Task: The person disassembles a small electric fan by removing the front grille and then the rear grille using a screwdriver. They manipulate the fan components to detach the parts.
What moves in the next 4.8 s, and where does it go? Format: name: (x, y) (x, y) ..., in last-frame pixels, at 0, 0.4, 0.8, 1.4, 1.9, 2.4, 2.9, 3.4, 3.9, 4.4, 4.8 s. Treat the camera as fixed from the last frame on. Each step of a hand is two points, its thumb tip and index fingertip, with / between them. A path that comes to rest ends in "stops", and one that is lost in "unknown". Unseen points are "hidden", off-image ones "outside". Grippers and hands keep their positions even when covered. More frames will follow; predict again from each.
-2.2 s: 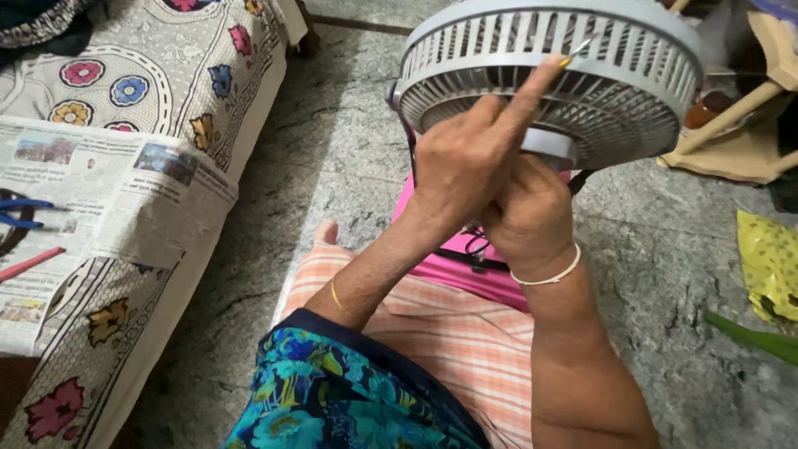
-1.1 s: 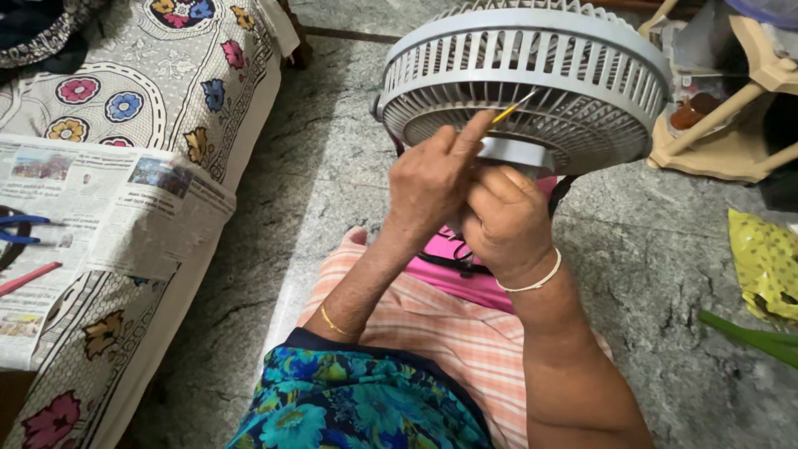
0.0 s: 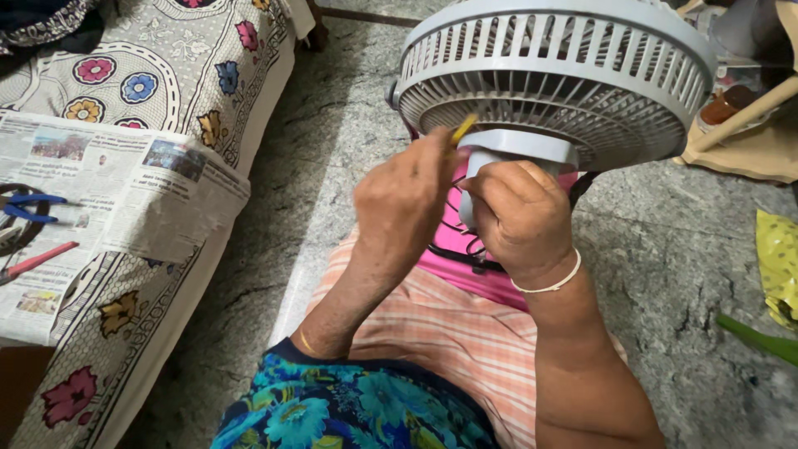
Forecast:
grey electric table fan: (530, 117) (534, 115) (524, 114) (523, 110) (525, 107) (512, 106) (528, 128) (528, 141) stops
yellow-handled screwdriver: (459, 132) (391, 104) (402, 149) (451, 134) (504, 162) (584, 204) (641, 195) (684, 211) (679, 205) (684, 202) (699, 196)
left hand: (461, 158)/(442, 132) (397, 121)/(386, 118) (410, 155)/(409, 154) (449, 145)/(438, 146) (442, 193)/(439, 166) (497, 197)/(491, 132) (462, 181)/(465, 172) stops
right hand: (475, 193)/(467, 187) (478, 196)/(466, 188) (472, 191)/(459, 185) (472, 195)/(460, 186) (478, 196)/(496, 165) (545, 172)/(563, 172) (602, 172)/(624, 175) (654, 195)/(670, 201) (683, 194)/(674, 190) (696, 199)/(688, 210) (724, 194)/(704, 202)

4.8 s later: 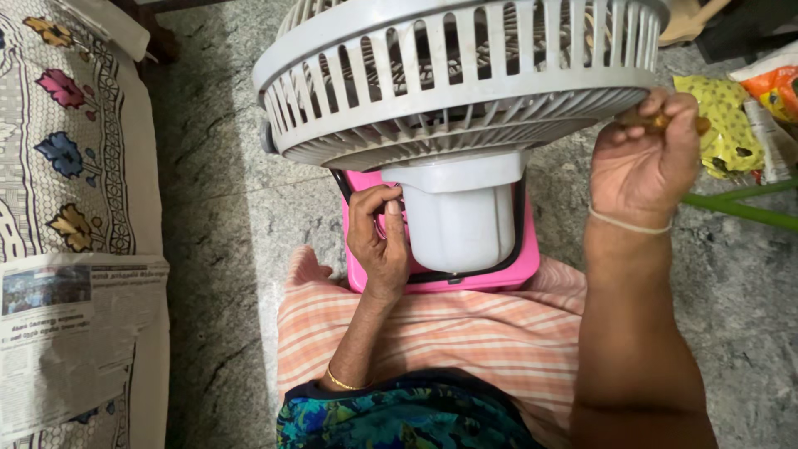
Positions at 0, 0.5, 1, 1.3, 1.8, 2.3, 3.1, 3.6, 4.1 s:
yellow-handled screwdriver: (658, 122) (674, 139) (589, 135) (613, 140) (608, 173) (533, 262) hidden hidden hidden
left hand: (393, 201)/(394, 190) (394, 200)/(394, 190) (389, 199)/(393, 189) (387, 203)/(392, 194) (389, 206)/(394, 195) (392, 202)/(397, 194) (423, 229)/(415, 209) (420, 237)/(416, 223) (419, 230)/(415, 219)
right hand: (686, 114)/(666, 128) (698, 138)/(676, 147) (601, 124)/(597, 128) (634, 122)/(626, 134) (584, 176)/(590, 158) (488, 259)/(518, 247) (487, 212)/(488, 205) (504, 218)/(503, 211) (531, 209)/(532, 197)

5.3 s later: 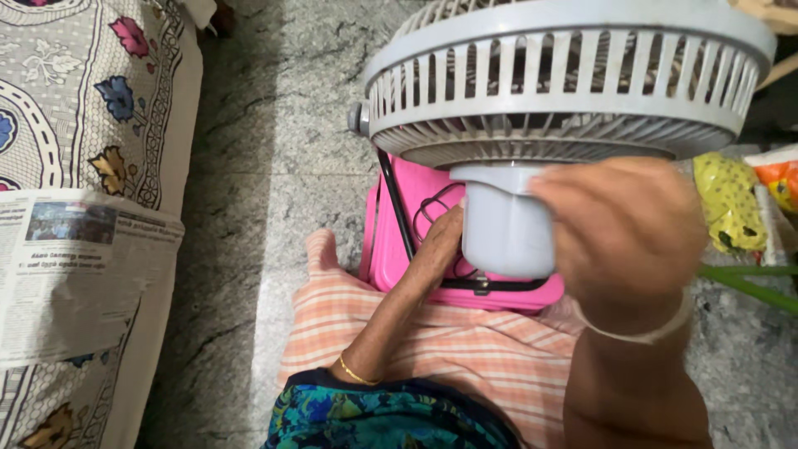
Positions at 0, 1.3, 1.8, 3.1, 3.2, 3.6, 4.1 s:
grey electric table fan: (530, 137) (530, 137) (530, 137) (566, 127) (563, 127) stops
crumpled paper wad: hidden (767, 57) (772, 64) (601, 175) (590, 182) (620, 163) (613, 162)
left hand: (464, 198)/(492, 206) (481, 209)/(491, 225) (483, 218)/(494, 222) (532, 193)/(537, 165) (555, 176)/(557, 151) (558, 189)/(555, 150) (557, 188)/(558, 148)
right hand: (557, 183)/(542, 185) (756, 41)/(777, 25) (791, 106)/(795, 68) (597, 164)/(597, 158) (611, 178)/(613, 169) (611, 186)/(616, 180) (611, 167)/(620, 169)

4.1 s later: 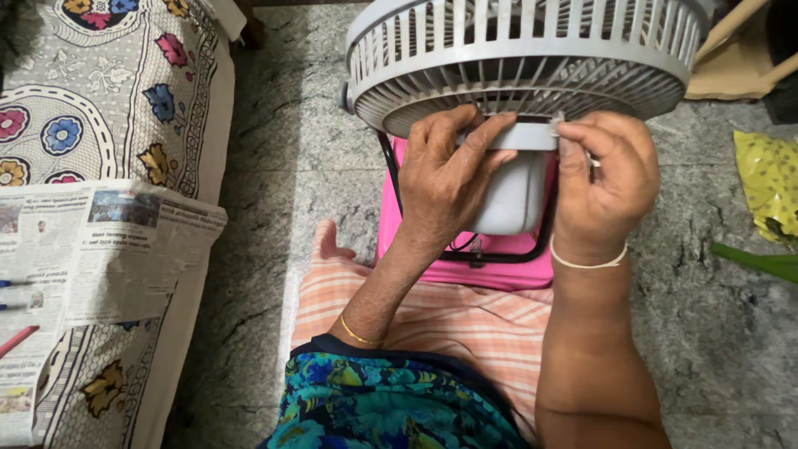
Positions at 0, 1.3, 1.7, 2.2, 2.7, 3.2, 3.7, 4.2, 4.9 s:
crumpled paper wad: (559, 125) (544, 139) (506, 139) (512, 137) (554, 160) (556, 136) (532, 140) (556, 153) (572, 148)
left hand: (514, 154)/(506, 113) (507, 152)/(501, 116) (506, 155)/(504, 117) (500, 155)/(501, 115) (494, 153)/(503, 115) (489, 150)/(499, 114) (496, 161)/(515, 130) (473, 157)/(498, 117) (472, 158)/(500, 118)
right hand: (558, 130)/(564, 130) (529, 160)/(541, 152) (505, 145)/(508, 144) (499, 170)/(507, 148) (532, 139)/(543, 136) (569, 143)/(566, 124) (538, 142)/(542, 137) (537, 142)/(548, 143) (558, 138)/(568, 145)

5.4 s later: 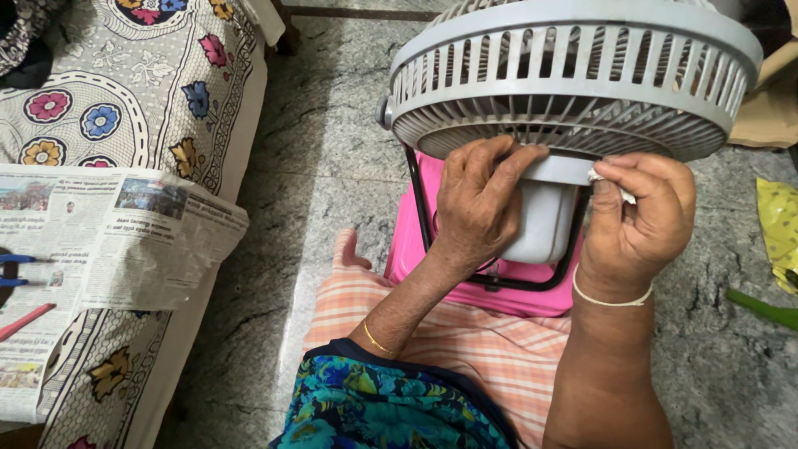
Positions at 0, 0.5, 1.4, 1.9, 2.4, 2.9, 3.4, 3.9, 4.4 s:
grey electric table fan: (555, 128) (559, 129) (557, 154) stops
yellow-handled screwdriver: hidden hidden hidden hidden (622, 213) (622, 212) (622, 211) (671, 217) (642, 206)
crumpled paper wad: (603, 182) (624, 208) hidden hidden hidden hidden (592, 225) (631, 224) (603, 216)
black power cord: (486, 266) (486, 266) (471, 221) (470, 219) (467, 217) (473, 234) (486, 239) (449, 199) (487, 231)
left hand: (505, 181)/(537, 144) (506, 178)/(539, 143) (478, 231)/(475, 209) (531, 263)/(501, 233) (488, 240)/(478, 228) (471, 234)/(463, 225) (506, 271)/(493, 244) (423, 185)/(425, 207) (511, 261)/(497, 250)
right hand: (592, 169)/(605, 171) (592, 185)/(603, 188) (539, 222)/(543, 210) (557, 217)/(558, 206) (620, 202)/(619, 195) (544, 230)/(542, 221) (594, 211)/(598, 200) (651, 201)/(670, 194) (616, 191)/(630, 186)

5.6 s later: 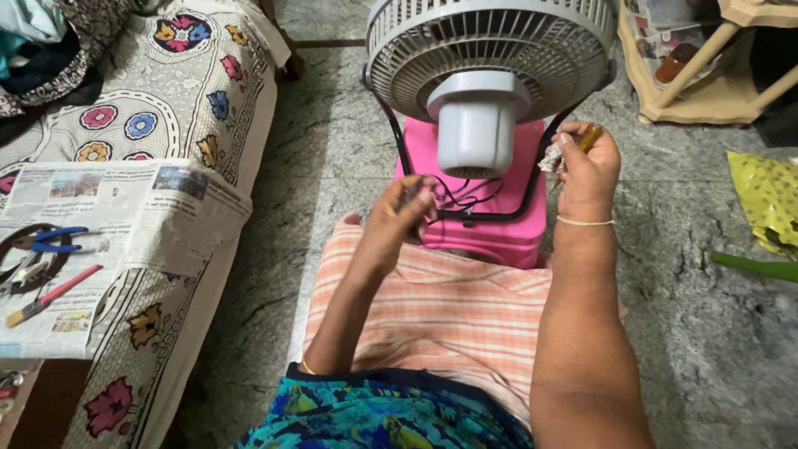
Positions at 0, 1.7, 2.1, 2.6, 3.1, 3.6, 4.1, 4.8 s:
grey electric table fan: (484, 75) (484, 75) (484, 75) (484, 75) (484, 75) (484, 75) (480, 67) (497, 84)
yellow-handled screwdriver: (581, 147) hidden (542, 156) (639, 99) hidden hidden hidden (629, 199)
crumpled paper wad: (551, 157) (538, 173) (522, 181) (609, 116) hidden hidden hidden hidden
black power cord: (444, 195) (444, 185) (435, 183) (436, 186) (437, 206) (441, 185) (437, 182) (406, 163)
left hand: (427, 194)/(433, 183) (449, 156)/(443, 160) (443, 170)/(440, 162) (453, 182)/(430, 160) (446, 194)/(430, 167) (460, 183)/(433, 156) (446, 186)/(426, 155) (418, 156)/(407, 135)
right hand: (561, 136)/(568, 130) (537, 144)/(548, 144) (529, 151)/(530, 148) (627, 83)/(641, 73) (605, 77)/(599, 67) (611, 81)/(604, 74) (630, 92)/(622, 98) (609, 185)/(622, 184)

